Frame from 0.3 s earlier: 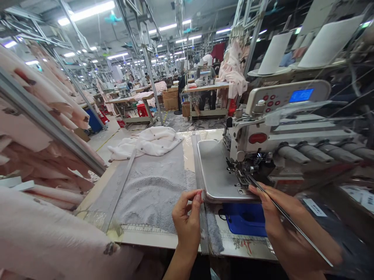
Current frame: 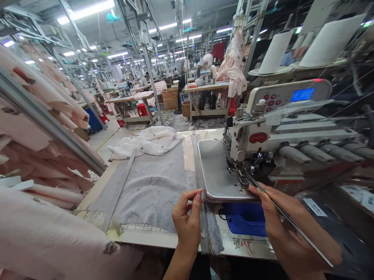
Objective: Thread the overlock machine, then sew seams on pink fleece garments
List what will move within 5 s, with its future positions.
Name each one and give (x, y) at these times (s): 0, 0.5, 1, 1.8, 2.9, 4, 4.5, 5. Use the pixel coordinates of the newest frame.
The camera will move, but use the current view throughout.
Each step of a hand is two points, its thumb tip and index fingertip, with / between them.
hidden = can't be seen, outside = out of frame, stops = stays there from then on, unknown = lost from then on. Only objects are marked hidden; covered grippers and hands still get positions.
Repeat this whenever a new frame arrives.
long metal tweezers: (286, 217) (289, 219) (289, 218) (287, 218) (289, 218) (290, 217) (289, 215) (298, 203)
right hand: (257, 195)/(259, 189) (258, 195)/(262, 189) (258, 194)/(260, 190) (257, 193)/(260, 190) (259, 194)/(260, 189) (257, 193)/(263, 184) (258, 193)/(263, 184) (275, 186)/(274, 180)

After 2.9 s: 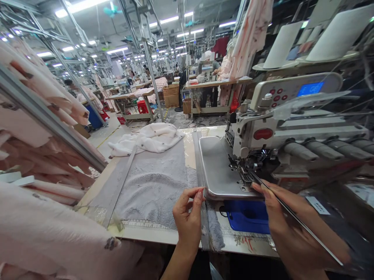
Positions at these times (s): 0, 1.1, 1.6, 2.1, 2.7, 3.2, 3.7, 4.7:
long metal tweezers: (294, 216) (295, 215) (294, 213) (305, 201) (273, 159) hidden hidden hidden
right hand: (262, 192)/(264, 186) (260, 191)/(267, 181) (262, 190)/(267, 181) (280, 184)/(279, 178) (243, 166)/(253, 165) unknown

